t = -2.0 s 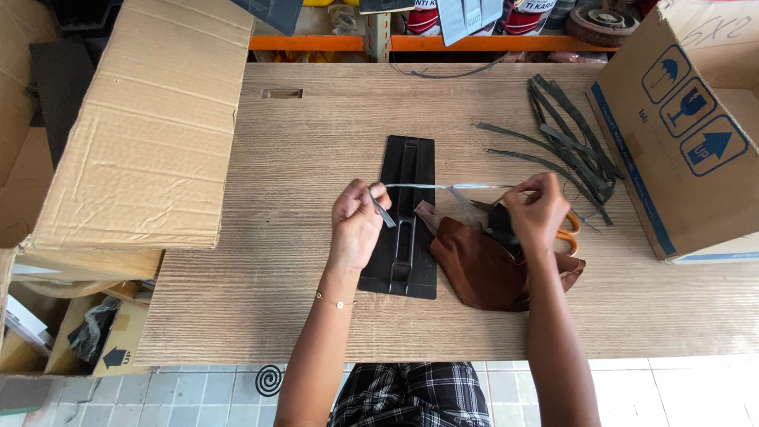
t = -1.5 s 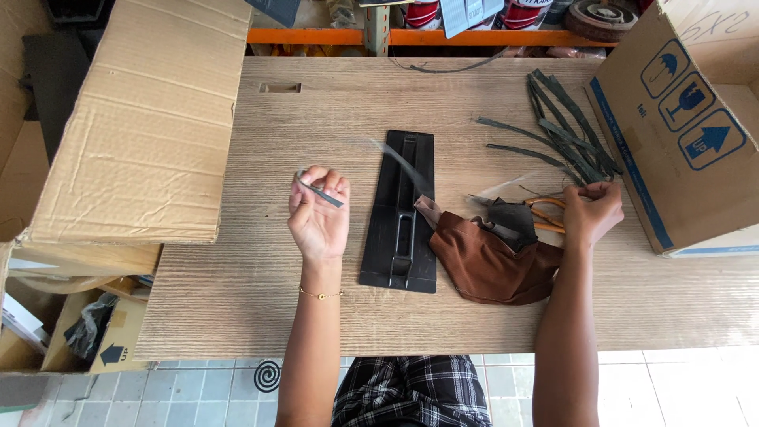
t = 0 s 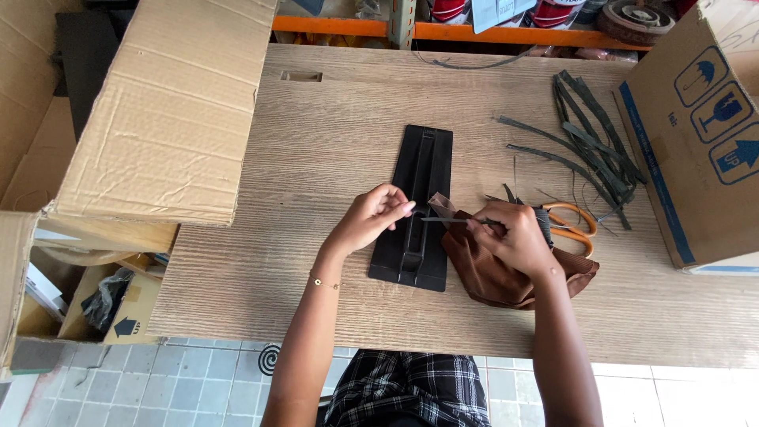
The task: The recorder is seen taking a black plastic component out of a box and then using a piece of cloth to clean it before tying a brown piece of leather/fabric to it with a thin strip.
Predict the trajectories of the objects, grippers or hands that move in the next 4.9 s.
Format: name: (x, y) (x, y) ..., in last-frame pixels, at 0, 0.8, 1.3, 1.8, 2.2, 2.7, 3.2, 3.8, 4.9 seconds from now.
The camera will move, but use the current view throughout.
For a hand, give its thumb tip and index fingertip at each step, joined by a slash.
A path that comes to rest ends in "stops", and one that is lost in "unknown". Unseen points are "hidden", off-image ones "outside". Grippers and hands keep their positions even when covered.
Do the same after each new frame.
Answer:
thin dark grey tying strip: (441, 219) (435, 225) (398, 210) (457, 232) (449, 219) (447, 197) (434, 213) (441, 212) (450, 224)
left hand: (410, 205)/(406, 208) (405, 228)/(406, 227) (402, 208)/(397, 211) (423, 211)/(415, 208) (431, 203)/(427, 199) (433, 209)/(430, 204) (434, 208)/(431, 193) (438, 219)/(440, 212) (452, 233)/(446, 216)
right hand: (474, 227)/(475, 224) (435, 230)/(438, 224) (444, 245)/(446, 242) (458, 254)/(437, 220) (458, 251)/(443, 208) (452, 218)/(455, 206) (440, 230)/(441, 221) (439, 233)/(441, 218) (443, 229)/(451, 216)

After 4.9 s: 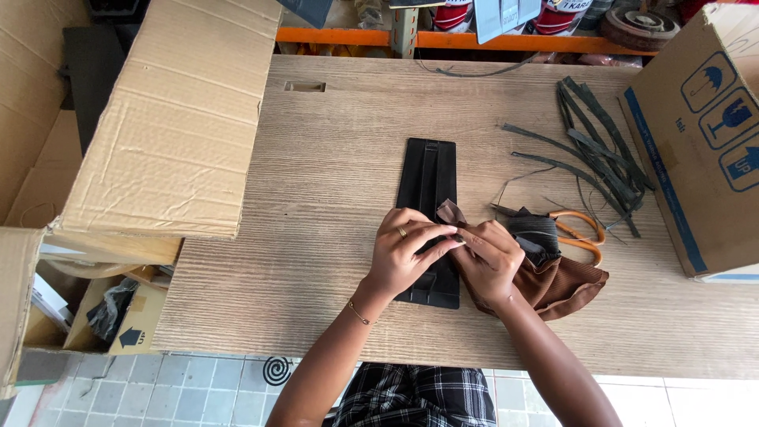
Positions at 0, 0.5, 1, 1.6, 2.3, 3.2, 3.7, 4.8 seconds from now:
thin dark grey tying strip: (457, 236) (447, 229) (440, 230) (451, 234) (445, 232) (440, 238) (431, 235) (439, 249)
left hand: (458, 245)/(453, 228) (443, 237)/(417, 202) (445, 238)/(415, 206) (443, 237)/(417, 219) (444, 233)/(423, 207) (442, 251)/(435, 231) (434, 233)/(433, 223) (440, 251)/(441, 249)
right hand: (449, 240)/(457, 227) (454, 245)/(440, 227) (442, 233)/(449, 231) (460, 226)/(446, 229) (452, 224)/(460, 219) (443, 238)/(450, 239) (431, 255)/(424, 246) (443, 247)/(437, 242)

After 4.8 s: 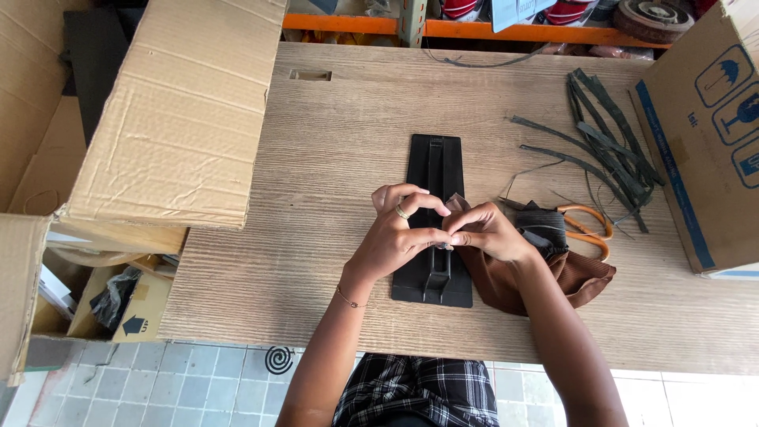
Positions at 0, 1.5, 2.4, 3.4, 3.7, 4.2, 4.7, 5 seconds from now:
left hand: (447, 246)/(448, 244) (450, 248)/(440, 242) (451, 232)/(446, 225) (441, 232)/(439, 222) (442, 230)/(444, 220) (442, 245)/(447, 235) (445, 249)/(449, 241) (445, 252)/(447, 247)
right hand: (449, 242)/(443, 237) (460, 234)/(458, 222) (462, 224)/(458, 228) (441, 252)/(442, 251) (436, 245)/(431, 234) (428, 254)/(422, 229) (434, 256)/(433, 251) (456, 252)/(437, 251)

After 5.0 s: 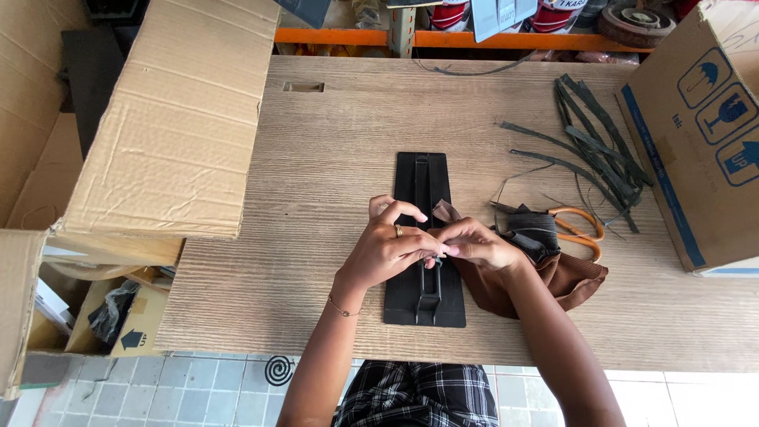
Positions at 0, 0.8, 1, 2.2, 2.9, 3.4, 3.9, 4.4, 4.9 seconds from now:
thin dark grey tying strip: (436, 259) (440, 256) (441, 254) (434, 218) (447, 242) (439, 232) (439, 238) (425, 239) (427, 244)
left hand: (440, 254)/(442, 249) (441, 255)/(445, 255) (441, 256)/(444, 254) (434, 226)/(413, 204) (449, 254)/(441, 239) (440, 230)/(432, 223) (440, 244)/(434, 236) (430, 236)/(425, 229) (433, 245)/(433, 239)
right hand: (452, 254)/(433, 254) (441, 248)/(448, 237) (442, 248)/(453, 226) (449, 219)/(446, 216) (447, 241)/(458, 241) (447, 243)/(448, 232) (448, 231)/(455, 227) (424, 259)/(420, 246) (424, 246)/(431, 222)

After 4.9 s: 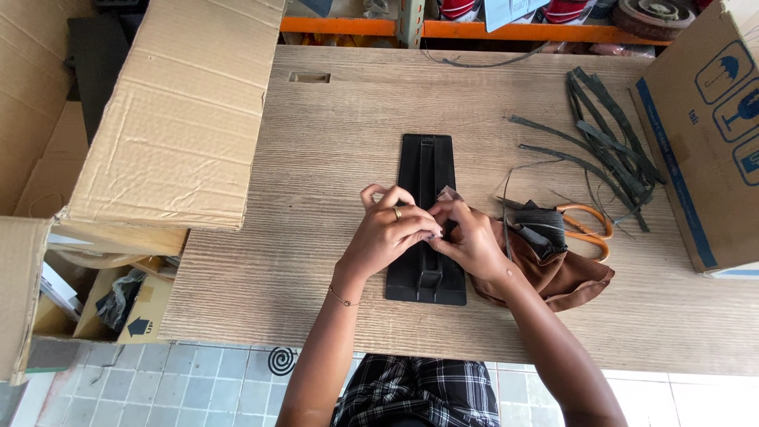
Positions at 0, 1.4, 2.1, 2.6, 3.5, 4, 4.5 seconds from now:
thin dark grey tying strip: (432, 236) (439, 214) stops
left hand: (437, 237)/(438, 231) (436, 220)/(431, 210) (436, 218)/(432, 209) (439, 211)/(422, 205) (442, 211)/(419, 199) (437, 218)/(408, 200) (439, 214)/(409, 197)
right hand: (428, 238)/(436, 214) (452, 205)/(448, 203) (445, 214)/(451, 198) (440, 208)/(465, 205) (444, 214)/(488, 218) (439, 217)/(485, 219) (440, 212)/(476, 218)

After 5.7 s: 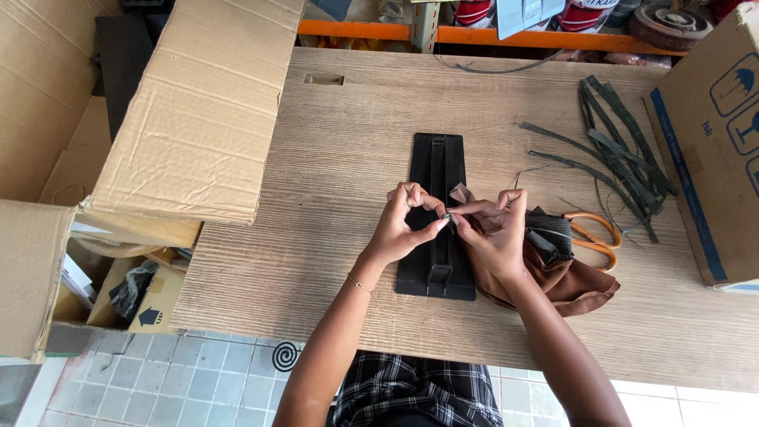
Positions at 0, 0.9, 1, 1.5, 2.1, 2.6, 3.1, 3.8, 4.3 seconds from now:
left hand: (444, 221)/(419, 203) (442, 220)/(428, 205) (442, 221)/(428, 205) (447, 219)/(431, 197) (448, 211)/(439, 200) (447, 212)/(447, 202) (445, 212)/(441, 201) (446, 212)/(432, 210) (450, 214)/(436, 214)
right hand: (459, 216)/(498, 209) (457, 214)/(485, 204) (457, 215)/(484, 208) (455, 212)/(488, 222) (457, 211)/(498, 212) (461, 207)/(506, 206) (454, 211)/(494, 208) (457, 209)/(493, 204) (458, 206)/(492, 212)

